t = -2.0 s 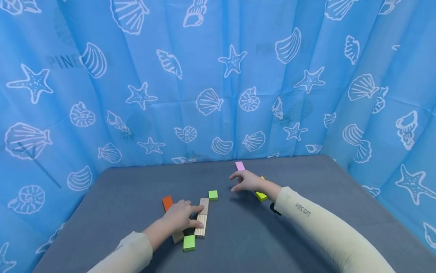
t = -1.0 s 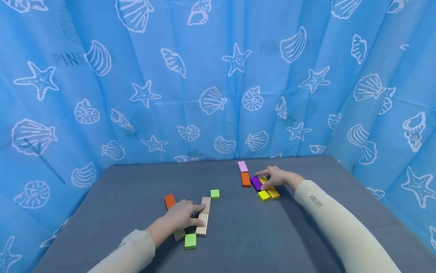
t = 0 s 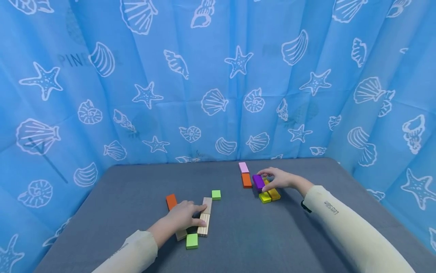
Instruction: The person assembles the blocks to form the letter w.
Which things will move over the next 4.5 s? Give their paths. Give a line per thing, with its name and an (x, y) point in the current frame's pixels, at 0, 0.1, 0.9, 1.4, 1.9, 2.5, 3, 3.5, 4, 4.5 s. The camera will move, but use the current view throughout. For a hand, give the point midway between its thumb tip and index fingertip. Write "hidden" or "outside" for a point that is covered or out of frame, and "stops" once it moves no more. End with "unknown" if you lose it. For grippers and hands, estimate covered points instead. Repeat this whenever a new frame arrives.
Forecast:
purple block: (259, 183) (258, 186) (251, 201) (236, 208) (230, 208) (228, 206) stops
right hand: (263, 183) (262, 186) (255, 202) (241, 209) (235, 204) (232, 203) (231, 202) (233, 199) (251, 181) (251, 183)

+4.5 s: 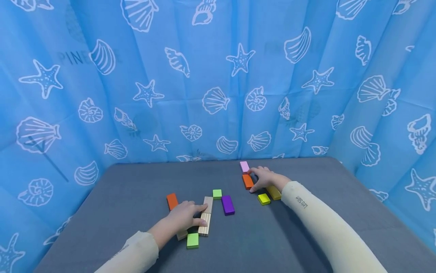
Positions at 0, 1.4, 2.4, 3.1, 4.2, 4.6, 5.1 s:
orange block: (248, 181) (245, 227) (235, 224) stops
small yellow square block: (264, 199) (264, 199) (264, 199) (264, 199) (264, 199) (261, 204) (254, 233)
left hand: (213, 216) (212, 216) (213, 216) (213, 216) (240, 210) stops
right hand: (253, 183) (250, 226) (243, 222) (242, 221) (270, 200) (266, 206) (258, 235)

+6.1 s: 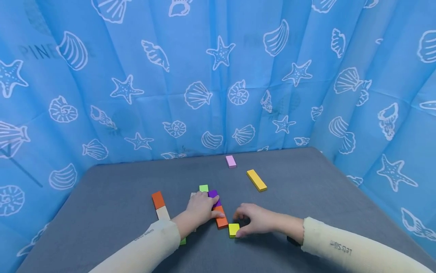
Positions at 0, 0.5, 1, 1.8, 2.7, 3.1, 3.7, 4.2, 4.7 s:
pink block: (231, 162) (231, 162) (230, 162) (236, 164) (245, 199) (246, 209) (246, 215) stops
right hand: (239, 227) (244, 171) (237, 160) (243, 165) (251, 203) (251, 208) (251, 215) stops

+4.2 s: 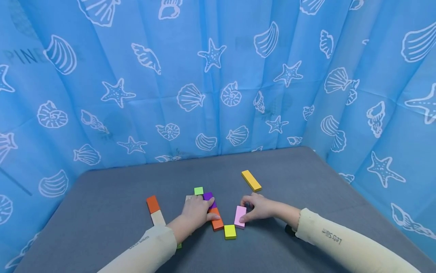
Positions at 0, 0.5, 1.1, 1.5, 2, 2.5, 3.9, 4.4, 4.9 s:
pink block: (240, 216) (240, 217) (240, 217) (239, 213) (234, 191) (233, 186) stops
long yellow block: (251, 180) (251, 180) (251, 180) (251, 180) (251, 180) (251, 180) (243, 209) stops
right hand: (245, 216) (245, 216) (245, 216) (244, 213) (238, 189) (249, 173) (249, 205) (249, 212) (246, 214)

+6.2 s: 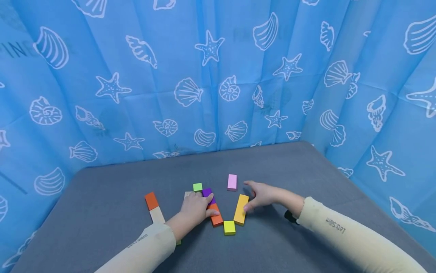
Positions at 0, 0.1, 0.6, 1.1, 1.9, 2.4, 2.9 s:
pink block: (232, 182) (232, 182) (232, 182) (235, 180) (246, 186) stops
right hand: (247, 196) (246, 188) (238, 182) (240, 177) (253, 183) stops

